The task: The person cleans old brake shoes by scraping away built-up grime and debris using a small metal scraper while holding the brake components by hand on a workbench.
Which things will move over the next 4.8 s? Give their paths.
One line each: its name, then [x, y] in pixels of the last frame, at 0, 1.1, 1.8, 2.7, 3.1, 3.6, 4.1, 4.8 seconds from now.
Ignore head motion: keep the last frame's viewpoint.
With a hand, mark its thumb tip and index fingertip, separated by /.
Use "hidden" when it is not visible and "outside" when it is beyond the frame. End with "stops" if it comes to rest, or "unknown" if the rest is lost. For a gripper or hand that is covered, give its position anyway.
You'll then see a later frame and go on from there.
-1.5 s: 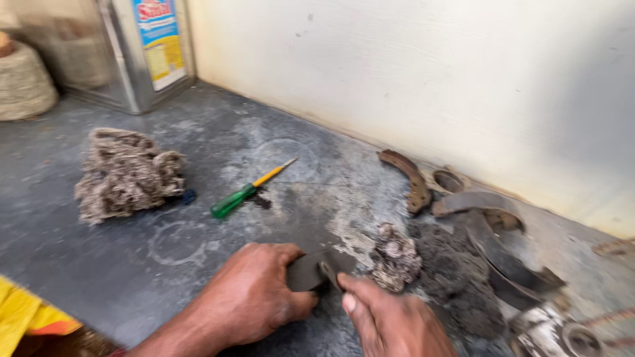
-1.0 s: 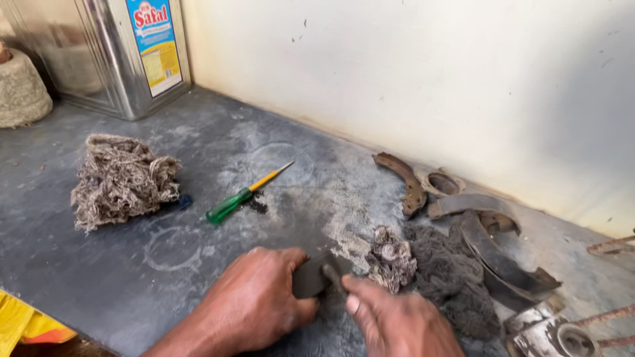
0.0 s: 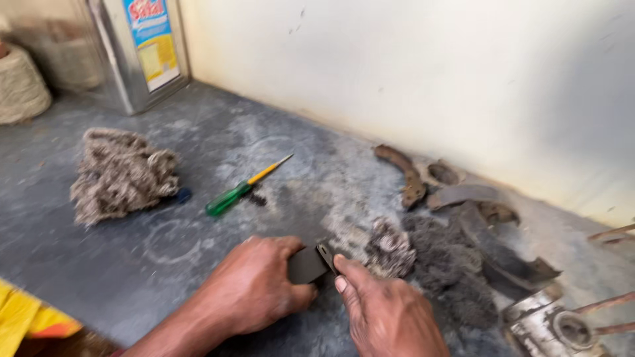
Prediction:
dark curved brake shoe: [306, 266] [318, 258] [319, 267] [313, 263] [315, 254] [323, 247] [321, 257] [320, 255]
flat metal scraper blade: [327, 258] [373, 250] [356, 256] [331, 271] [328, 266] [319, 279] [349, 264] [352, 261]
right hand: [340, 287]/[339, 261] [383, 260]/[382, 277] [363, 271]/[361, 235] [349, 287]/[344, 239] [344, 295]/[333, 251] [348, 295]/[339, 250] [373, 280]/[363, 234] [363, 291]/[355, 250]

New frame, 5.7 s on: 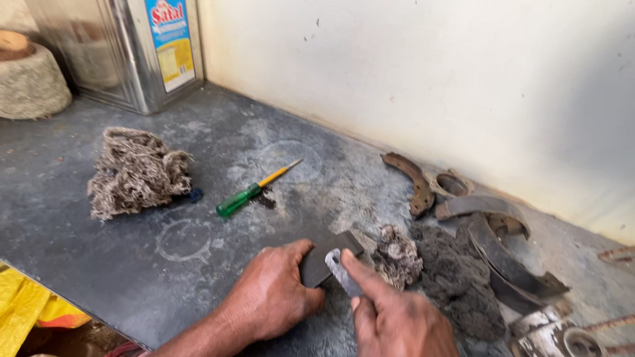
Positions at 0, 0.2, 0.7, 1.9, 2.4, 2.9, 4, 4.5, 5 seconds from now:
dark curved brake shoe: [321, 261] [320, 264] [319, 260] [317, 272] [326, 261] [325, 262] [314, 272] [316, 269] [346, 244]
flat metal scraper blade: [343, 274] [347, 273] [342, 274] [366, 262] [308, 286] [308, 286] [322, 273] [324, 269] [331, 268]
left hand: [315, 295]/[307, 269] [313, 294]/[309, 266] [313, 293]/[307, 269] [307, 321]/[310, 271] [306, 315]/[305, 284] [305, 315]/[303, 284] [307, 314]/[303, 284] [310, 312]/[303, 285] [333, 290]/[328, 265]
right hand: [359, 300]/[353, 257] [360, 296]/[354, 252] [360, 298]/[353, 255] [375, 288]/[370, 249] [330, 312]/[323, 268] [328, 308]/[320, 258] [337, 303]/[332, 256] [337, 306]/[332, 259] [350, 286]/[346, 242]

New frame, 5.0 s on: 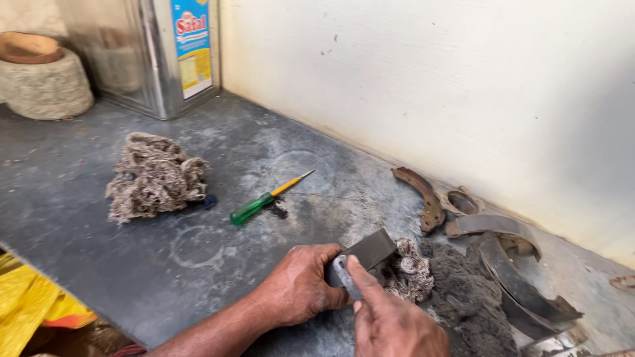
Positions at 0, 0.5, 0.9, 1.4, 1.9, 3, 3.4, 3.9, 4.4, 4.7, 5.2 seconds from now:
dark curved brake shoe: [363, 255] [356, 258] [364, 242] [357, 246] [354, 225] [395, 255] [366, 276] [369, 280] [326, 266] [339, 268] [338, 275]
flat metal scraper blade: [347, 279] [368, 258] [343, 264] [361, 251] [465, 263] [485, 321] stops
small wad of cotton waste: [411, 272] [411, 272] [411, 272] [411, 272] [411, 272] [348, 279] [429, 251] [420, 247] [373, 269] [367, 269] [376, 278]
left hand: [349, 301]/[344, 275] [341, 292]/[341, 248] [333, 281]/[328, 225] [334, 284]/[329, 227] [330, 271]/[322, 226] [335, 312]/[336, 276] [337, 314]/[337, 281] [335, 315]/[339, 277] [299, 290]/[313, 246] [331, 278]/[343, 243] [336, 288]/[340, 260]
right hand: [366, 298]/[362, 253] [372, 282]/[369, 235] [360, 293]/[352, 247] [371, 282]/[365, 239] [466, 286]/[477, 245] [358, 287]/[346, 256] [426, 268]/[426, 243] [415, 260]/[413, 250] [362, 283]/[360, 254] stops

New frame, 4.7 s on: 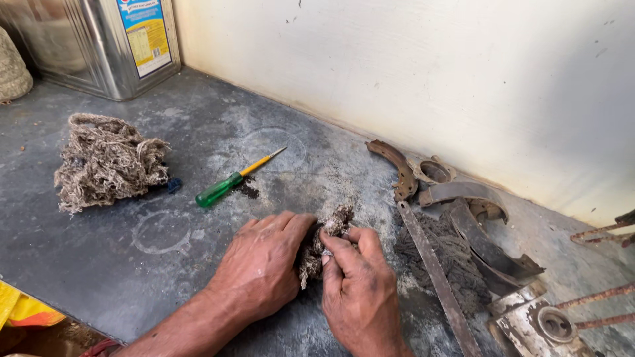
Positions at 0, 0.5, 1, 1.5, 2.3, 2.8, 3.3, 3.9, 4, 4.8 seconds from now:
dark curved brake shoe: [306, 245] [305, 251] [321, 249] [304, 252] [325, 244] [300, 214] [322, 255] [326, 253] stops
small wad of cotton waste: [323, 242] [324, 248] [358, 241] [327, 249] [359, 241] [387, 214] [358, 227] [362, 232] [360, 231] [371, 227]
left hand: [299, 255]/[309, 220] [304, 265]/[307, 237] [304, 272]/[316, 234] [304, 271]/[309, 238] [315, 268]/[313, 235] [297, 189]/[304, 214] [329, 217]/[337, 239] [330, 218]/[337, 244] [331, 220]/[338, 247] [333, 222]/[335, 237]
right hand: [327, 255]/[325, 231] [325, 255]/[321, 230] [368, 260]/[357, 223] [340, 250]/[337, 225] [368, 244]/[362, 231] [402, 225]/[403, 198] [365, 233]/[382, 212] [371, 235]/[390, 219] [359, 235]/[380, 218] [370, 233]/[383, 211]

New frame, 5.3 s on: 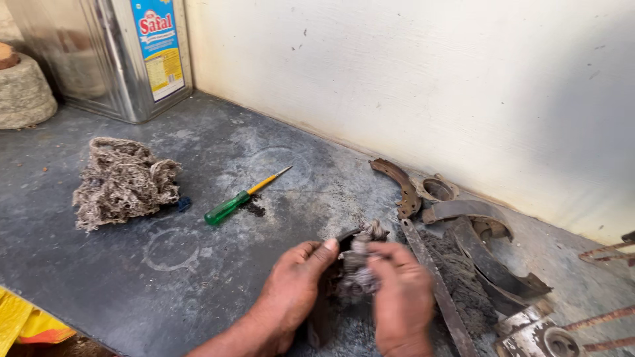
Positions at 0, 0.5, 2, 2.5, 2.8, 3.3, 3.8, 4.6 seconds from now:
dark curved brake shoe: [328, 278] [328, 273] [302, 250] [288, 248] [319, 266] [311, 270] [316, 265] [312, 263]
flat metal scraper blade: [440, 288] [440, 288] [446, 239] [398, 250] [355, 256] [323, 254] [349, 247] [321, 244]
small wad of cotton waste: [359, 263] [353, 267] [373, 255] [389, 241] [375, 237] stops
left hand: [335, 237]/[342, 257] [331, 235]/[341, 256] [297, 246]/[289, 246] [286, 245]/[276, 248] [306, 270]/[291, 271] [304, 281]/[302, 272] [303, 281]/[301, 271] [309, 279]/[308, 268]
right hand: [383, 256]/[380, 240] [366, 257]/[366, 238] [453, 264]/[455, 253] [415, 281]/[412, 273] [371, 282]/[374, 240] [350, 279]/[345, 247] [358, 270]/[353, 240] [348, 280]/[343, 242]

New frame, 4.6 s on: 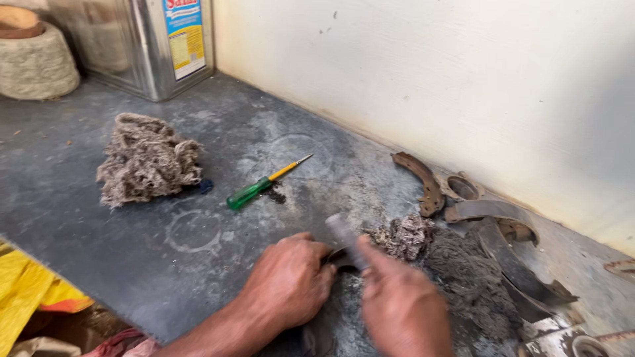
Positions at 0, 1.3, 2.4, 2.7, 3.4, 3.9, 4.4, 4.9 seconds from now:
dark curved brake shoe: [337, 260] [341, 270] [365, 258] [365, 257] [348, 262] [352, 259] [362, 250] [364, 251]
flat metal scraper blade: [348, 241] [364, 244] [335, 264] [336, 264] [379, 262] [351, 260] [335, 278] [364, 266]
left hand: [334, 276]/[332, 264] [325, 353]/[325, 258] [337, 331]/[331, 267] [338, 328]/[334, 267] [329, 325]/[328, 260] [329, 327]/[328, 263] [333, 311]/[317, 283] [336, 311]/[320, 279]
right hand: [372, 279]/[368, 240] [367, 279]/[371, 244] [357, 296]/[356, 260] [358, 298]/[357, 260] [376, 291]/[386, 258] [366, 285]/[367, 256] [361, 306]/[353, 266] [375, 302]/[381, 271]

